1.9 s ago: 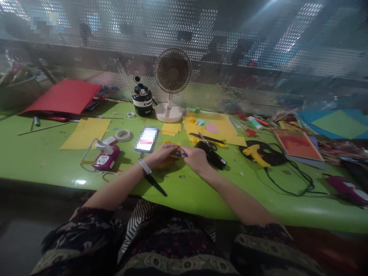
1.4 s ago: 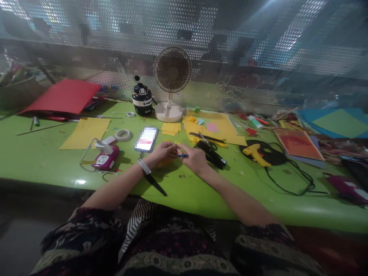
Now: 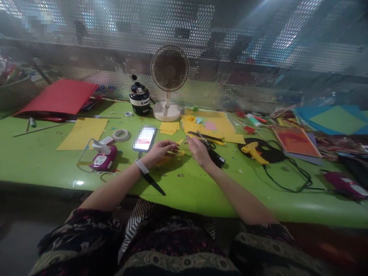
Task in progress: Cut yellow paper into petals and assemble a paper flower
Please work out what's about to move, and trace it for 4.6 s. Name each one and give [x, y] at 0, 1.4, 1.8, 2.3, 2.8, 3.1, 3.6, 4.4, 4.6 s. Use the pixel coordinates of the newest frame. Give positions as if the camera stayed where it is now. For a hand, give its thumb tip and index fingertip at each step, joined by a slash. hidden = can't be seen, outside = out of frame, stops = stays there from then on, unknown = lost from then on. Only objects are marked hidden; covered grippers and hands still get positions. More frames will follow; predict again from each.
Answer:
blue-handled curling tool: [187, 139] [180, 147] [180, 147] [183, 150] stops
yellow paper petal: [181, 142] [176, 144] stops
right hand: [186, 138]/[188, 147] [181, 146]/[183, 154] [180, 147]/[182, 154] [176, 151]/[178, 151] [179, 150]/[177, 151] [178, 151]/[176, 154] [178, 151]/[175, 151] stops

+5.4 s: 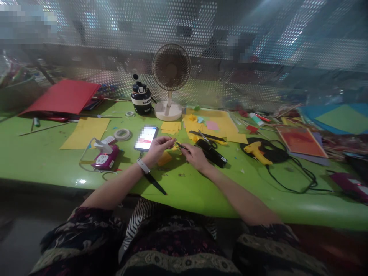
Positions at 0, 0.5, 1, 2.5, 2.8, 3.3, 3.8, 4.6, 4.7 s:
yellow paper petal: [175, 146] [174, 146] [174, 146] [174, 146] [174, 146] [175, 146] [175, 146] [169, 141] [169, 141]
left hand: [174, 141]/[174, 143] [173, 141]/[171, 144] [173, 140]/[172, 144] [173, 141]/[172, 143] [173, 141]/[172, 144] [174, 142]/[172, 144] [174, 142]/[172, 145] [169, 136]/[167, 140] [169, 136]/[166, 140]
right hand: [180, 149]/[177, 146] [177, 152]/[177, 146] [177, 152]/[176, 147] [180, 148]/[177, 149] [176, 152]/[176, 149] [177, 151]/[177, 151] [178, 151]/[177, 155] stops

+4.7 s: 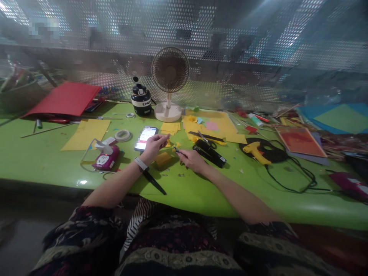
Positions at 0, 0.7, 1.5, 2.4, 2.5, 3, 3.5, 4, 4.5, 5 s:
blue-handled curling tool: [180, 153] [181, 151] [183, 151] [189, 148] [190, 147] [196, 144] hidden hidden hidden hidden
yellow paper petal: [168, 141] [169, 141] [167, 140] [178, 153] [178, 151] [180, 147] [179, 145] stops
left hand: [168, 137]/[166, 141] [168, 136]/[167, 140] [166, 133]/[164, 138] [176, 146]/[174, 152] [175, 142]/[175, 151] [179, 151]/[178, 152] [175, 145]/[174, 146] stops
right hand: [177, 154]/[175, 157] [178, 153]/[176, 154] [179, 152]/[179, 153] [176, 154]/[181, 154] [178, 150]/[182, 151] [183, 144]/[188, 146] [186, 141]/[184, 148] [180, 147]/[180, 154] [181, 148]/[180, 154] [180, 148]/[177, 154]

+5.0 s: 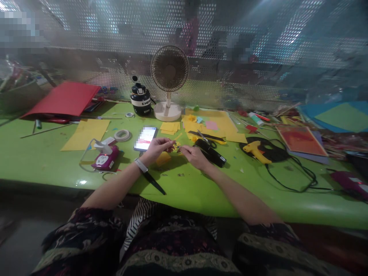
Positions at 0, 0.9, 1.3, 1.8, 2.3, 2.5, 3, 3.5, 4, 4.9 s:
right hand: [179, 148]/[177, 154] [178, 151]/[175, 149] [177, 150]/[175, 150] [177, 151]/[175, 147] [177, 152]/[174, 150] [177, 152]/[174, 151] [178, 150]/[175, 146] [176, 153]/[174, 149] [177, 154]/[175, 149] [178, 156]/[178, 154]

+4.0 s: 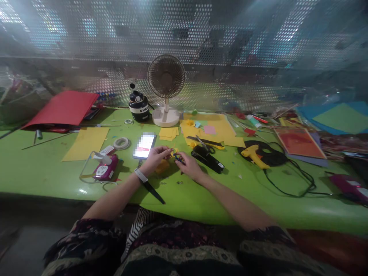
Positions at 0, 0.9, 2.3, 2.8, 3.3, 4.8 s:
right hand: [175, 161]/[173, 156] [177, 163]/[176, 161] [175, 160]/[173, 160] [175, 160]/[174, 159] [175, 160]/[174, 161] [178, 162]/[177, 166]

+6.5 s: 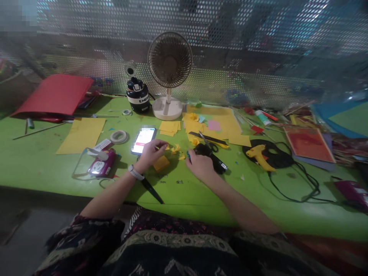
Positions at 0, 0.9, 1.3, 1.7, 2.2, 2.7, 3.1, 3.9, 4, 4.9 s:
blue-handled curling tool: [189, 156] [186, 164] [186, 164] [186, 164] [186, 164] [186, 164] hidden hidden hidden hidden
yellow paper petal: [174, 150] [174, 150] [174, 150] [174, 150] [175, 150] [175, 153] [176, 155] [175, 149] [175, 149] [194, 141]
left hand: [167, 146]/[168, 145] [165, 143]/[163, 131] [166, 144]/[164, 133] [166, 144]/[165, 134] [175, 153]/[174, 156] [174, 153]/[176, 155] [175, 157]/[177, 157] [164, 146]/[164, 141] [164, 145]/[165, 139] [189, 142]/[190, 143]
right hand: [186, 158]/[187, 154] [176, 148]/[177, 132] [179, 147]/[178, 146] [180, 144]/[176, 147] [175, 143]/[177, 144] [174, 149]/[175, 143] [177, 156]/[174, 153] [176, 162]/[173, 161] [176, 162]/[173, 160] [175, 171]/[177, 169]

